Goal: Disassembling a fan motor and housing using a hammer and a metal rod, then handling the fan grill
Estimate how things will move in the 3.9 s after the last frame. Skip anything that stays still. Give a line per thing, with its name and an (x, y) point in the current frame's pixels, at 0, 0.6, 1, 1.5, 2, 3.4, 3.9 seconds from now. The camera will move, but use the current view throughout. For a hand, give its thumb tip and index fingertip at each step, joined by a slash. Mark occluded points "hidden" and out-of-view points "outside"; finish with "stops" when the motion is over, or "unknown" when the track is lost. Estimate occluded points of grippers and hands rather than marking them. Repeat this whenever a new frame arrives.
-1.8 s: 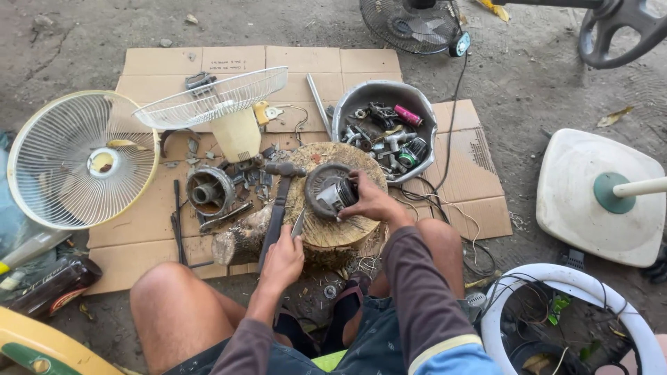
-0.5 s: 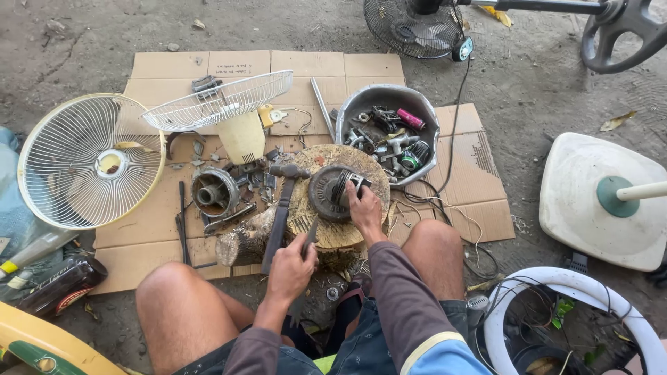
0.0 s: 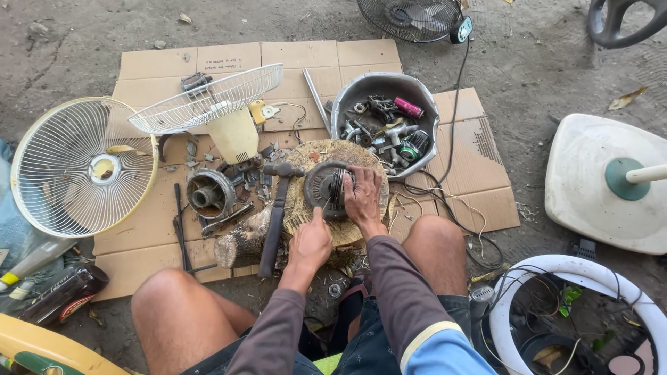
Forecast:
right hand: (346, 174)/(346, 169) (349, 182)/(345, 171) (349, 183)/(345, 172) (350, 187)/(347, 173) (347, 185)/(344, 170) (351, 185)/(348, 170) (344, 181)/(347, 170)

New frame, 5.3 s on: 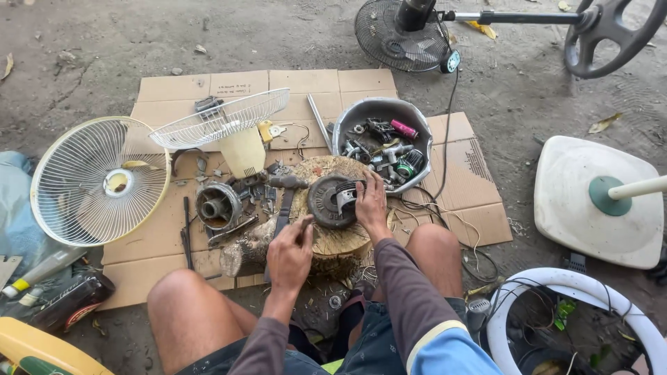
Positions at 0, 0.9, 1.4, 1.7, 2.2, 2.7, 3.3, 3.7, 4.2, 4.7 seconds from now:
flat knife blade: hidden hidden (319, 195) (356, 206) (323, 187) (370, 210) (344, 192) (361, 194) (351, 192) (343, 191)
left hand: (308, 226)/(310, 218) (311, 231)/(313, 216) (297, 222)/(298, 211) (320, 222)/(330, 206) (300, 216)/(304, 205) (332, 218)/(339, 211) (312, 214)/(318, 203) (328, 207)/(333, 200) (318, 210)/(324, 201) (321, 212)/(323, 207)
right hand: (358, 182)/(363, 171) (348, 210)/(356, 193) (346, 210)/(355, 196) (344, 208)/(355, 195) (348, 211)/(359, 197) (340, 212)/(358, 196) (342, 201)/(363, 187) (342, 198)/(354, 190) (341, 201)/(359, 187) (341, 203)/(359, 180)

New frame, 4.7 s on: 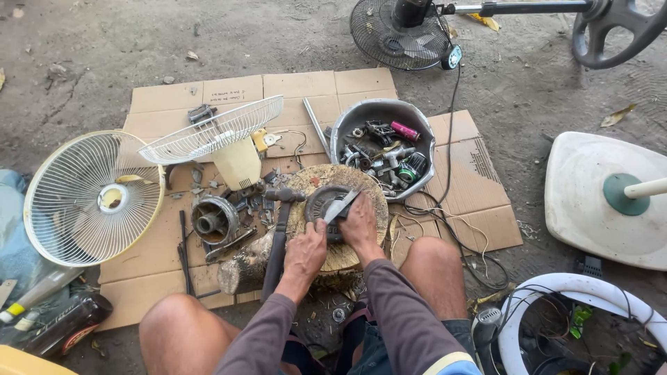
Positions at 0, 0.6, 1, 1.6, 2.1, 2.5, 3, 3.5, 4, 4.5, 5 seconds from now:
flat knife blade: (339, 207) (349, 212) (339, 210) (351, 218) (363, 229) (359, 225) (344, 223) (364, 230) (316, 218) (317, 220) (306, 226)
left hand: (316, 231)/(318, 224) (319, 232)/(322, 221) (307, 230)/(311, 220) (312, 232)/(321, 219) (331, 231)/(332, 221) (320, 231)/(331, 223) (316, 238)/(314, 231) (327, 244)/(337, 230) (298, 250)/(297, 239) (309, 249)/(309, 238) (292, 255)/(293, 242)
right hand: (337, 218)/(355, 192) (345, 217)/(356, 198) (345, 220)/(360, 200) (345, 216)/(349, 205) (342, 224)/(356, 204) (343, 225)/(356, 208) (346, 219)/(356, 199) (357, 194)/(368, 207) (352, 228)/(357, 204) stops

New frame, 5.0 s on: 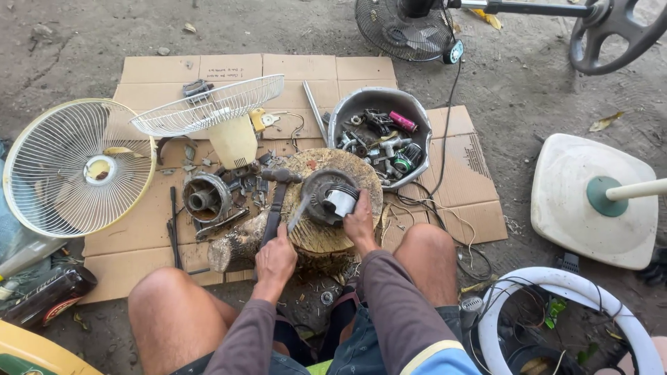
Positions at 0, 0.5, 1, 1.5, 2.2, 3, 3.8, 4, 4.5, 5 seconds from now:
metal piston: (341, 201) (350, 191) (319, 210) (270, 214) (239, 206) (257, 202) stops
flat knife blade: (298, 214) (314, 213) (295, 228) (309, 224) (309, 224) (309, 224) (309, 224) (309, 224) (312, 212) (305, 231)
left hand: (282, 240)/(284, 228) (308, 225)/(302, 211) (315, 250)/(283, 201) (259, 221)/(255, 224) (238, 209)/(233, 223) (267, 240)/(269, 246) (234, 136)/(212, 109) (228, 112)/(220, 102) (314, 224)/(307, 204) (218, 122)/(191, 89)
right hand: (346, 217)/(349, 195) (353, 196)/(355, 191) (323, 211)/(323, 197) (315, 247)/(325, 213) (315, 259)/(326, 223) (322, 243)/(341, 215) (316, 253)/(352, 206) (320, 254)/(355, 207) (320, 255)/(355, 206) (319, 259)/(358, 214)

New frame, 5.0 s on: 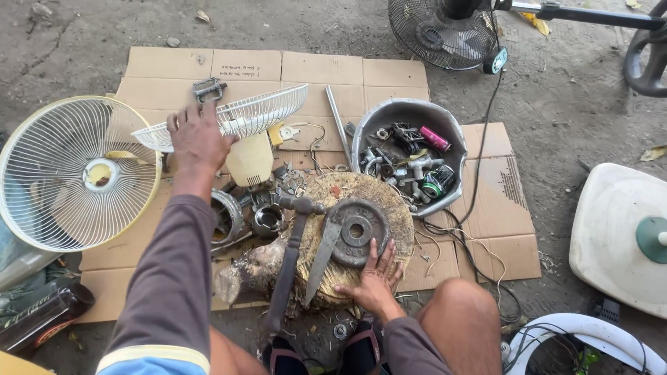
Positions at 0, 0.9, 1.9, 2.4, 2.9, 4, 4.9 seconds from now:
fan head with white grill and cream motor housing: (233, 128) (230, 122) (337, 239) (340, 229) (353, 221) (349, 230) (352, 221)
left hand: (237, 138)/(209, 100) (223, 61)/(218, 69) outside/(419, 358) (337, 258)/(312, 228) (365, 236)/(345, 214) (363, 245)/(342, 223) (361, 218)/(340, 222)
right hand: (334, 288)/(379, 242) (331, 284)/(375, 238) (450, 240)/(461, 209) (457, 206)/(468, 174) (476, 198)/(483, 168) (462, 198)/(467, 169) (477, 205)/(490, 176)

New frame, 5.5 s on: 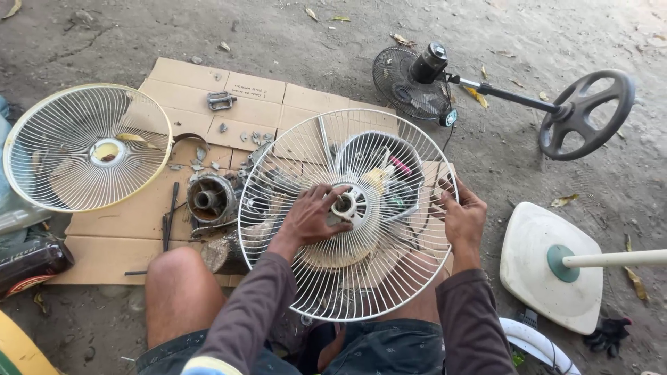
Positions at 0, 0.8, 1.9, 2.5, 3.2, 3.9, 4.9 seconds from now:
left hand: (354, 225)/(347, 185) (359, 233)/(358, 206) (368, 200)/(338, 203) (357, 222)/(344, 196) (375, 209)/(343, 209) (367, 220)/(349, 203) (334, 228)/(325, 241)
right hand: (448, 194)/(456, 175) (452, 189)/(459, 171) (449, 197)/(459, 180) (455, 213)/(464, 201) (461, 236)/(476, 224) (462, 225)/(475, 210) (450, 218)/(457, 202)

